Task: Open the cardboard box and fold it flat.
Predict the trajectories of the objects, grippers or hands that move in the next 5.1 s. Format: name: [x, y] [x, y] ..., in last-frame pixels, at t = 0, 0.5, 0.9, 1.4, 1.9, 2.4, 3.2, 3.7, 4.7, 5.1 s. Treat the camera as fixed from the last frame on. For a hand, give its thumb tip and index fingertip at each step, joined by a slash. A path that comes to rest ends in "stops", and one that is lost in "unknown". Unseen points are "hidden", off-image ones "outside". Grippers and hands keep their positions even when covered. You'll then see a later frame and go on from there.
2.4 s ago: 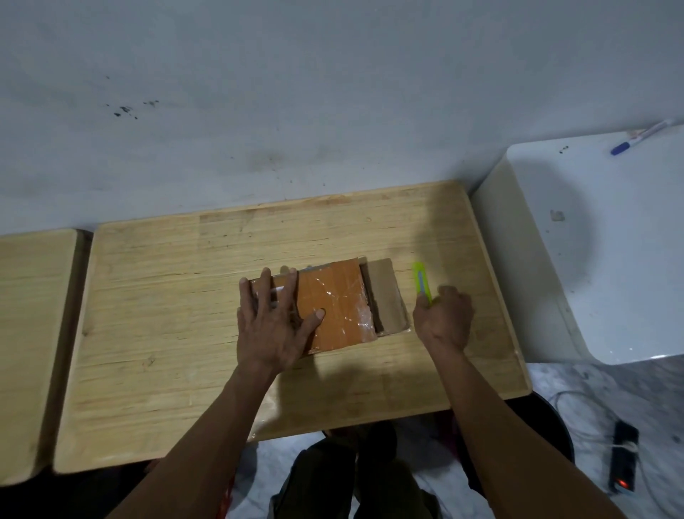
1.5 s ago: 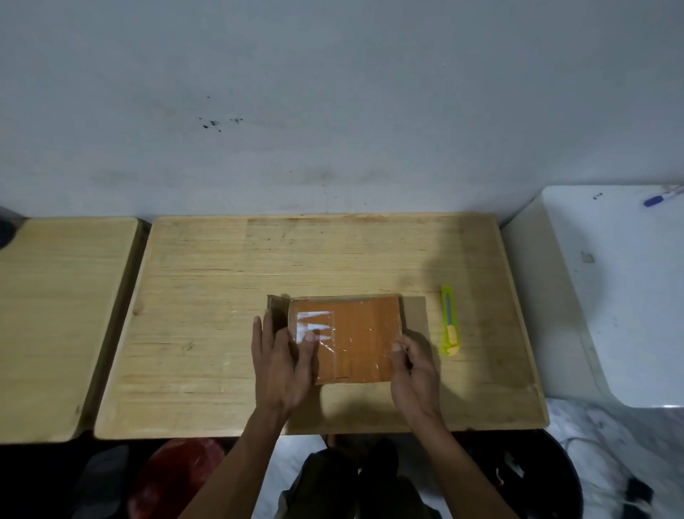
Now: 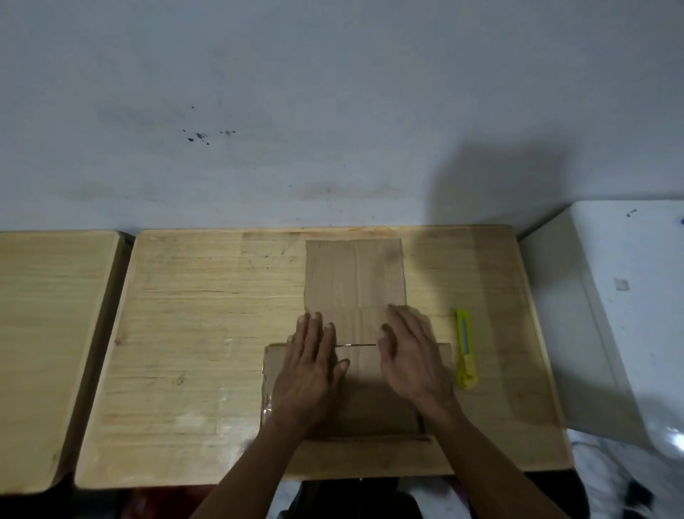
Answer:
brown taped cardboard box: [357, 353] [359, 356] [363, 363] [361, 361] [361, 361] [361, 361] [358, 354] [357, 331] stops
left hand: [345, 357]/[327, 318] [345, 382]/[326, 340] [345, 395]/[326, 351] [326, 350]/[311, 335] [345, 403]/[322, 373] [327, 372]/[328, 369] [341, 376]/[310, 352] [334, 335]/[306, 313] [325, 329]/[301, 309] [318, 363]/[276, 354]
right hand: [384, 331]/[389, 309] [382, 378]/[384, 344] [395, 398]/[394, 366] [401, 346]/[402, 326] [389, 419]/[395, 383] [391, 379]/[387, 372] [386, 385]/[392, 357] [383, 337]/[398, 315] [407, 327]/[419, 303] [408, 373]/[432, 351]

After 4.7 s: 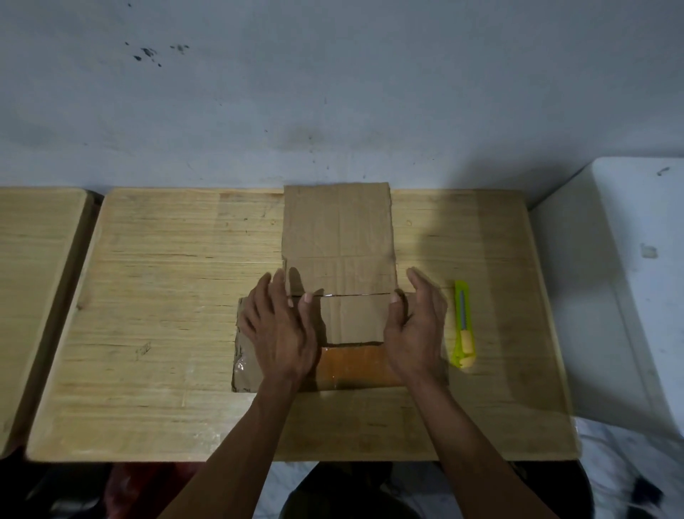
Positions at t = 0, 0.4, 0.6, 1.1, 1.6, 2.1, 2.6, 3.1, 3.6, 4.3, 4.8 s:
brown taped cardboard box: [341, 300] [340, 302] [340, 302] [341, 302] [342, 302] [340, 296] [343, 294] [346, 289] [345, 348] [350, 377] [354, 404]
left hand: [303, 295]/[279, 275] [294, 332]/[250, 323] [298, 333]/[246, 326] [308, 329]/[257, 311] [317, 342]/[275, 312] [294, 302]/[273, 282] [297, 274]/[263, 249] [278, 276]/[261, 253] [218, 304]/[237, 279] [291, 306]/[288, 288] [297, 331]/[288, 315]
right hand: [396, 295]/[411, 270] [395, 347]/[424, 324] [385, 342]/[435, 316] [379, 361]/[415, 307] [364, 355]/[404, 306] [388, 311]/[391, 293] [389, 284]/[406, 258] [406, 270]/[413, 257] [436, 292]/[413, 288] [415, 309]/[411, 309] [423, 340]/[421, 332]

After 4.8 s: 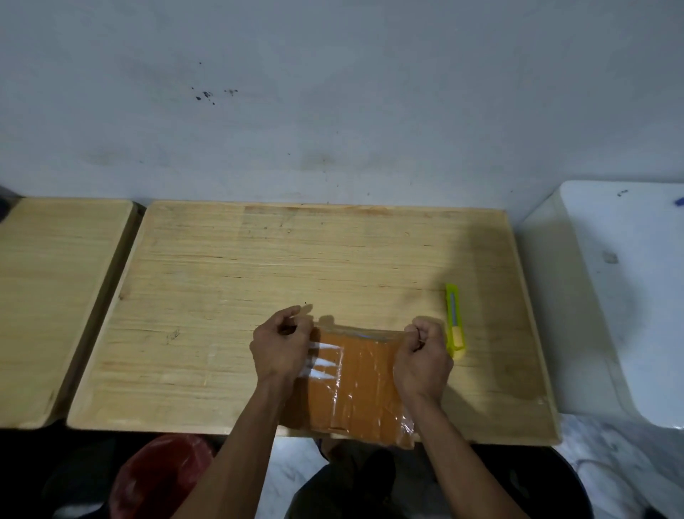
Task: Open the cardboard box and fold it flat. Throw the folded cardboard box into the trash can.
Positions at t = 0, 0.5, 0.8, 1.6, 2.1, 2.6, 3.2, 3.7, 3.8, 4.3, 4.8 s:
brown taped cardboard box: [355, 383] [357, 401] [357, 403] [357, 405] [352, 357] [352, 355] [352, 356] [366, 357] [377, 362] [512, 516] outside
left hand: [307, 318]/[301, 305] [301, 338]/[273, 321] [304, 346]/[284, 321] [341, 367]/[332, 332] [341, 324]/[325, 292] [340, 331]/[324, 299] [327, 331]/[295, 310] [341, 329]/[313, 296] [357, 332]/[330, 294] [524, 467]/[502, 394] outside
right hand: [416, 329]/[415, 323] [412, 343]/[403, 331] [408, 350]/[400, 334] [372, 369]/[389, 339] [365, 329]/[381, 300] [361, 333]/[380, 301] [372, 332]/[406, 312] [385, 334]/[426, 307] [398, 336]/[439, 308] [574, 518]/[660, 496] outside

